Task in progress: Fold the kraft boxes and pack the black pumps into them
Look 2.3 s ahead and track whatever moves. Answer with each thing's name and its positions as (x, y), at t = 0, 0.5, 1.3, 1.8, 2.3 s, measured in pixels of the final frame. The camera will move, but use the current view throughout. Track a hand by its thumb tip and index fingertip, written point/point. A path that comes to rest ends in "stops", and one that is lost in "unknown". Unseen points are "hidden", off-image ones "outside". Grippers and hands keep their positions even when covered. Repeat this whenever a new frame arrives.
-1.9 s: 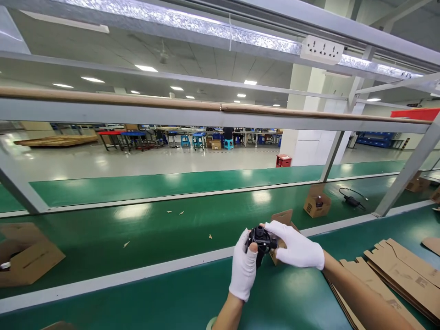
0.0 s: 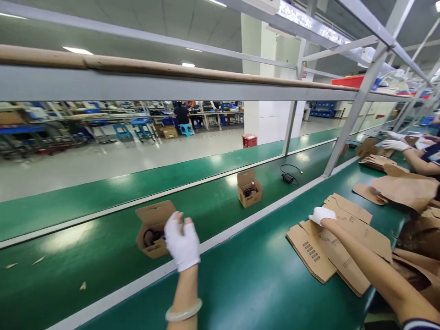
kraft cardboard box: (337, 249) (268, 242) (193, 280) (221, 280) (229, 278)

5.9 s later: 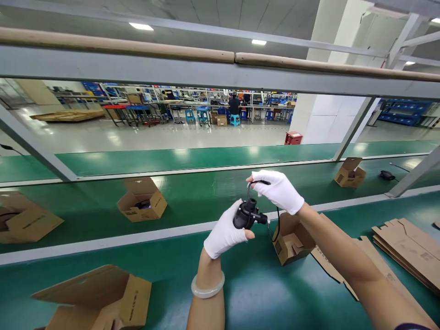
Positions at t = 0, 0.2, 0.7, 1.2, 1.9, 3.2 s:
kraft cardboard box: (294, 238) (294, 238) (294, 238) (294, 238) (294, 238) (260, 223)
black pump with cable: (247, 214) (235, 207) (187, 200) (234, 212) (267, 215) (262, 224)
left hand: (255, 234)/(252, 205) (243, 217)/(243, 205) (203, 198)/(204, 196) (232, 221)/(238, 199) (267, 226)/(259, 203) (244, 220)/(243, 210)
right hand: (253, 185)/(247, 183) (247, 197)/(241, 197) (253, 255)/(241, 252) (261, 205)/(252, 203) (275, 199)/(266, 199) (285, 213)/(280, 217)

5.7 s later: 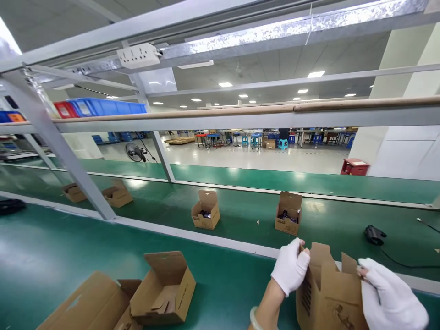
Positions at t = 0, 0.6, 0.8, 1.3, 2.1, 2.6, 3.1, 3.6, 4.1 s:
kraft cardboard box: (331, 295) (312, 313) (331, 316) outside outside (345, 286) (386, 294) (414, 318) (422, 327)
black pump with cable: (374, 235) (374, 235) (374, 235) (374, 235) (374, 235) (374, 235) (305, 221) (299, 209) hidden
left hand: (305, 248)/(305, 248) (314, 262)/(313, 253) (339, 329)/(318, 250) outside/(340, 299) outside/(348, 325) (307, 246)/(300, 238) (300, 223)/(290, 217) (278, 213)/(284, 210) unknown
right hand: (365, 282)/(362, 272) outside/(314, 323) (331, 324)/(330, 321) (393, 283)/(368, 262) (346, 329)/(331, 294) outside (399, 289)/(386, 276) (420, 287)/(384, 261) (431, 288)/(404, 273)

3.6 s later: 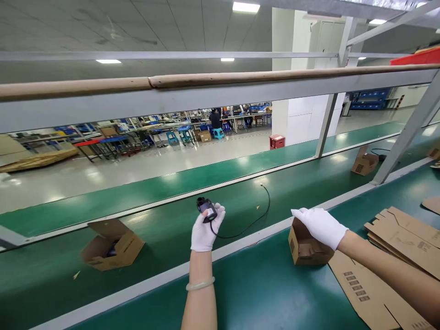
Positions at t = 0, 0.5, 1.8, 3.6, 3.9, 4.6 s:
kraft cardboard box: (309, 243) (314, 246) (306, 279) (306, 279) (306, 279) (305, 234)
black pump with cable: (206, 209) hidden (227, 293) (252, 265) (251, 252) (304, 227)
right hand: (311, 218)/(293, 210) (316, 214)/(304, 212) (272, 244)/(270, 251) (260, 253)/(253, 253) (263, 238)/(251, 234) (313, 228)/(301, 221)

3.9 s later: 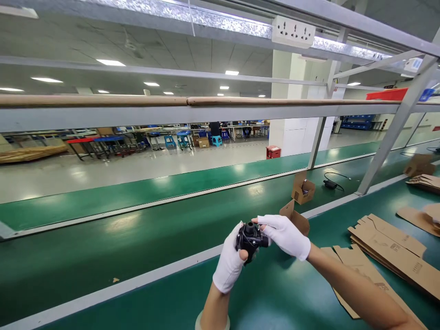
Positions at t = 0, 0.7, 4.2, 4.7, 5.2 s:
kraft cardboard box: (296, 222) (295, 222) (51, 269) stops
black pump with cable: (250, 238) (293, 222) (53, 273) stops
kraft cardboard box: (361, 284) (361, 284) hidden hidden (271, 282)
left hand: (247, 253)/(252, 224) (297, 246)/(271, 219) unknown
right hand: (261, 222)/(251, 222) (301, 220)/(291, 215) unknown

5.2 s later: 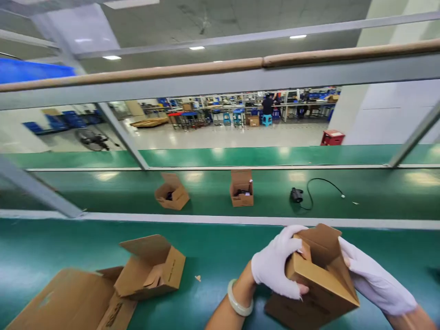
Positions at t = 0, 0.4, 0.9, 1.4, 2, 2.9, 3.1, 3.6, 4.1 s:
kraft cardboard box: (316, 280) (323, 284) (325, 290) (300, 238) (366, 247) (394, 241) stops
black pump with cable: (296, 195) (296, 195) (296, 195) (296, 195) (258, 192) (259, 196) (269, 204) (265, 208) (267, 207)
left hand: (309, 303)/(306, 262) (313, 300)/(311, 267) (312, 306)/(311, 275) (277, 212)/(278, 211) (256, 191)/(252, 192) (258, 202)/(253, 193) (268, 215)/(261, 197) (268, 210)/(269, 198) (275, 209)/(262, 201)
right hand: (341, 255)/(320, 236) (336, 266)/(317, 231) (315, 281)/(303, 259) (320, 293)/(304, 270) (385, 248)/(365, 237) (285, 267)/(271, 249) (308, 245)/(293, 245) (298, 222)/(289, 221) (305, 260)/(293, 257)

